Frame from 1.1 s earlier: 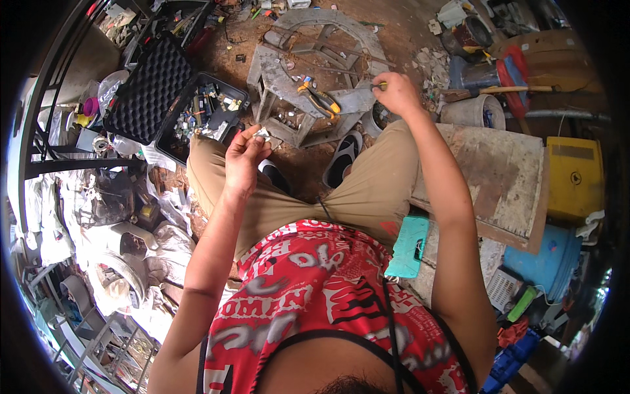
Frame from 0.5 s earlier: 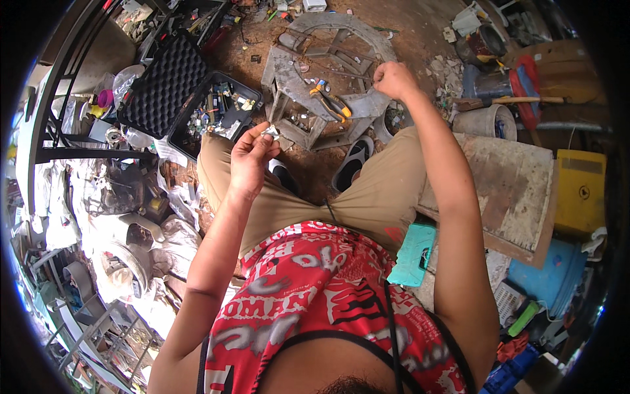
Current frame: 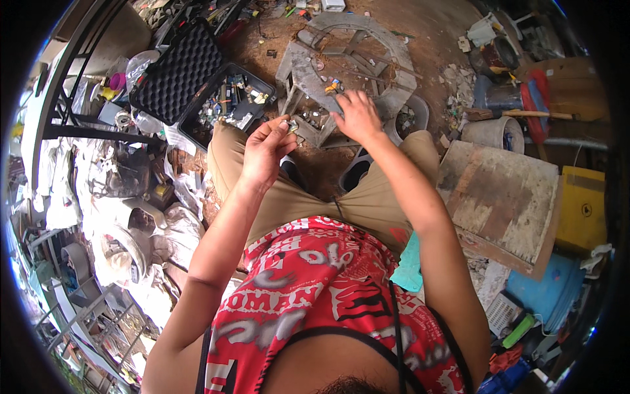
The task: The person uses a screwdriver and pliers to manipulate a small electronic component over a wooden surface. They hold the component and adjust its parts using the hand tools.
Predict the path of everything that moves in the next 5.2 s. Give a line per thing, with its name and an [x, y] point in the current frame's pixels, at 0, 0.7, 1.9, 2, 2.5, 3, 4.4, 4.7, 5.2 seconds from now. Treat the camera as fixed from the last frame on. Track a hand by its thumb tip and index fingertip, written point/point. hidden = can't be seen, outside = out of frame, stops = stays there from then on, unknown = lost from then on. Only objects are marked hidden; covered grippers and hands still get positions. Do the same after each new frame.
yellow and black pliers: [337, 89] [346, 91] [362, 157] [364, 158] [364, 164] [372, 179] [377, 176] [372, 161] [360, 152]
small green circuit board component: [291, 124] [281, 121] [310, 125] [311, 126] [308, 135] [323, 155] [333, 160] [324, 133] [319, 121]
left hand: [282, 125]/[286, 119] [272, 123]/[275, 114] [311, 133]/[309, 114] [311, 134]/[309, 115] [310, 143]/[310, 129] [313, 163]/[320, 151] [324, 160]/[329, 153] [323, 137]/[322, 134] [322, 128]/[317, 120]
right hand: [334, 113]/[340, 97] [355, 90]/[353, 91] [377, 169]/[374, 153] [379, 166]/[377, 154] [382, 169]/[380, 158] [402, 186]/[392, 189] [402, 191]/[396, 192] [392, 184]/[373, 176] [372, 174]/[363, 154]

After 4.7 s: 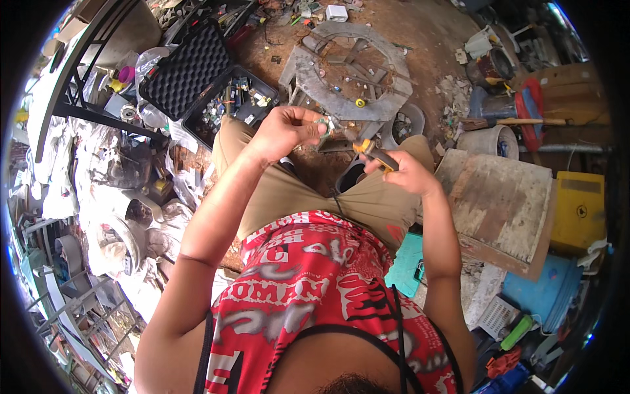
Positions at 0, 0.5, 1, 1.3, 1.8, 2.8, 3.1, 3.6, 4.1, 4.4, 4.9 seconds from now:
yellow and black pliers: [370, 152] [359, 144] [355, 142] [357, 144] [350, 151] [377, 88] [334, 107] [339, 100] stops
small green circuit board component: [327, 125] [323, 115] [326, 117] [327, 120] [322, 124] [288, 122] [295, 119] [300, 120] [408, 117] hidden hidden
left hand: [325, 128]/[325, 127] [325, 121]/[321, 115] [328, 126]/[323, 118] [329, 128]/[325, 122] [320, 129]/[320, 121] [288, 125]/[287, 113] [289, 120]/[290, 107] [296, 126]/[299, 109] [330, 149]/[330, 129] [288, 136]/[289, 120] [189, 124]/[190, 124]
right hand: [389, 179]/[371, 171] [370, 169]/[362, 150] [365, 165]/[363, 146] [370, 163]/[364, 158] [355, 177]/[352, 177] [379, 107]/[377, 101] [331, 119]/[337, 113] [326, 116]/[330, 102] [412, 118]/[410, 112] [448, 135]/[450, 133] [446, 151]/[455, 144]

